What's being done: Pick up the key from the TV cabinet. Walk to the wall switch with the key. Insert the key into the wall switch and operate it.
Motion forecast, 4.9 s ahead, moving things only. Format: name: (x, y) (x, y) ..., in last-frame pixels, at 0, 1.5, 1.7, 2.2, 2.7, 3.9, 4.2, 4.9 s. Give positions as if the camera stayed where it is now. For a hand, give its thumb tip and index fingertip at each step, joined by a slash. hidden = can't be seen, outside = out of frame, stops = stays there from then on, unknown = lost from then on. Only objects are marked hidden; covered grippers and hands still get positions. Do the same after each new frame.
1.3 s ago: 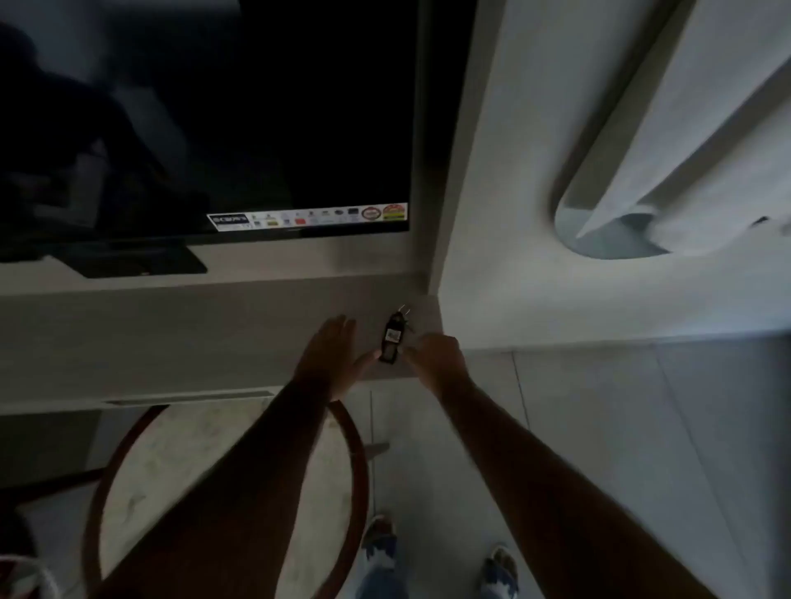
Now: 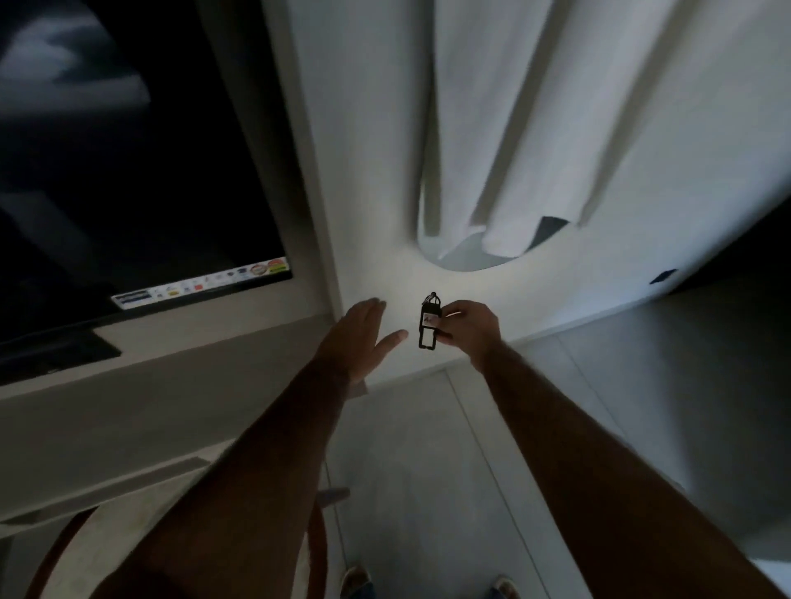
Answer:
key with black tag: (429, 320) outside outside outside outside outside outside outside
left hand: (403, 331)/(381, 299) outside outside outside outside outside outside outside
right hand: (430, 325)/(441, 322) outside outside outside outside outside outside outside

